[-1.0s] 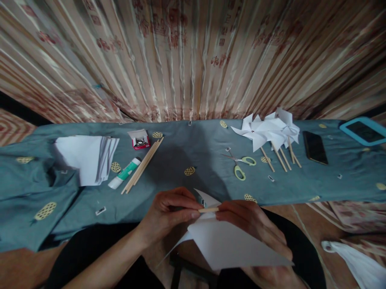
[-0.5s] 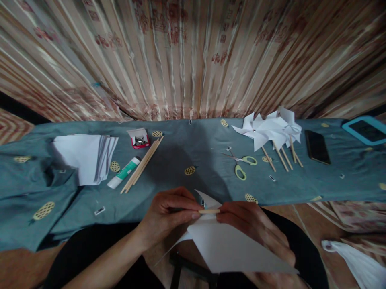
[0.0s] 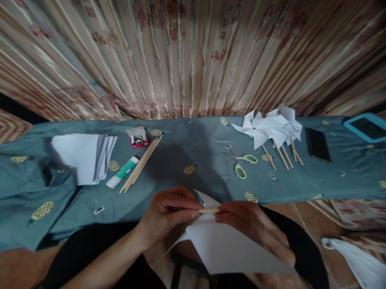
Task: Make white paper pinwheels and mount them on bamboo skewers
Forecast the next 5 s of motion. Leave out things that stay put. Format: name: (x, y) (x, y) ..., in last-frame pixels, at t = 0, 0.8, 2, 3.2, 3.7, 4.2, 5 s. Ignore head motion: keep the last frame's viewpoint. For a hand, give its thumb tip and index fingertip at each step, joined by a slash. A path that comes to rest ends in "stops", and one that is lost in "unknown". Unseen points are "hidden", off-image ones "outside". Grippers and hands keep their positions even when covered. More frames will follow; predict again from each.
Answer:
left hand: (200, 214)/(204, 210) (204, 213)/(205, 211) (204, 207)/(209, 205) unknown

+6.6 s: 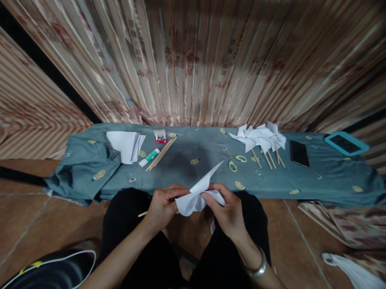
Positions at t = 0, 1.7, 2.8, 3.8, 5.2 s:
white paper pinwheel on a bamboo skewer: (198, 197) (200, 185) (193, 175) (194, 161) (197, 137)
left hand: (190, 196)/(195, 197) (184, 182)/(191, 179) (190, 175)/(192, 179) (190, 163)/(188, 164) (194, 166)/(193, 166)
right hand: (204, 194)/(203, 189) (206, 195)/(196, 184) (200, 177)/(197, 165) (230, 157)/(224, 152) (184, 178)/(181, 187)

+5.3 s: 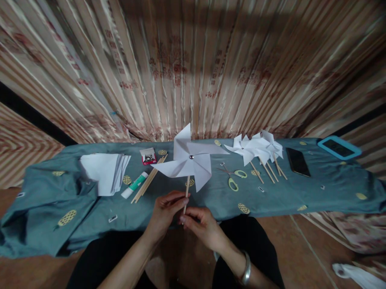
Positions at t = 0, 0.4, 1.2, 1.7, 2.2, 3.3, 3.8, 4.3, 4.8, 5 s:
right hand: (181, 217)/(179, 224) (210, 183)/(211, 172) (189, 192)/(188, 191) (220, 166)/(221, 155) (204, 181)/(204, 176) (215, 168)/(213, 162) (201, 180)/(202, 185) (190, 195)/(187, 201) (221, 162)/(219, 158) (216, 167)/(215, 168)

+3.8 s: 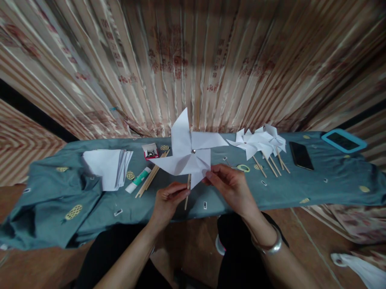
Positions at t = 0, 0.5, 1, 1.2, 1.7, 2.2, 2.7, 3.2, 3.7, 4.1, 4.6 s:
right hand: (205, 173)/(205, 178) (194, 188)/(191, 195) (225, 156)/(222, 152) (220, 160)/(218, 162) (212, 170)/(213, 175) (198, 180)/(199, 187) (187, 183)/(188, 189) (234, 160)/(233, 157) (221, 163)/(220, 164) (211, 172)/(213, 176) (196, 181)/(199, 187)

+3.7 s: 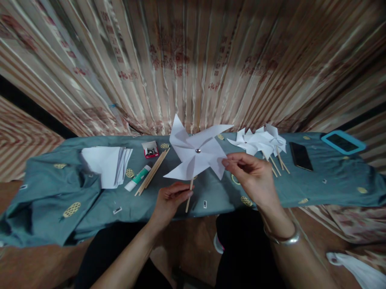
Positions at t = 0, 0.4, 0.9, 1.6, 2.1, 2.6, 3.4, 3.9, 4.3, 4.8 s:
white paper pinwheel on a bamboo skewer: (197, 153) (196, 152) (197, 152) (198, 152) (248, 134) (246, 139) (244, 144) stops
left hand: (193, 192)/(194, 187) (193, 193)/(193, 188) (193, 192)/(194, 187) (208, 196)/(205, 190) (206, 198)/(204, 190) (190, 202)/(190, 197) (158, 198)/(163, 199) (184, 239)/(187, 241) (183, 244)/(183, 249) (183, 239)/(184, 242)
right hand: (223, 162)/(222, 163) (213, 171)/(214, 175) (198, 179)/(200, 186) (202, 213)/(200, 212) (249, 182)/(249, 182) unknown

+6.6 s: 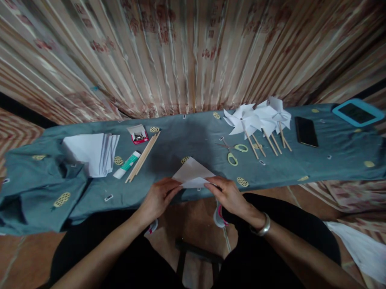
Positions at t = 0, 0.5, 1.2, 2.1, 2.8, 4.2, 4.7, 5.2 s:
square sheet of white paper: (193, 174) (192, 175) (187, 175) (188, 174) (193, 178) (191, 178) (192, 179) (213, 168)
left hand: (181, 187)/(185, 188) (180, 182)/(181, 191) (193, 203)/(198, 185) (194, 205)/(197, 184) (172, 208)/(179, 190) (168, 210)/(169, 191) (171, 187)/(172, 174) (199, 191)/(210, 177)
right hand: (206, 184)/(202, 186) (204, 177)/(205, 186) (200, 170)/(202, 173) (199, 171)/(201, 167) (218, 179)/(218, 165) (204, 180)/(205, 169) (205, 179)/(205, 175) (212, 186)/(205, 184)

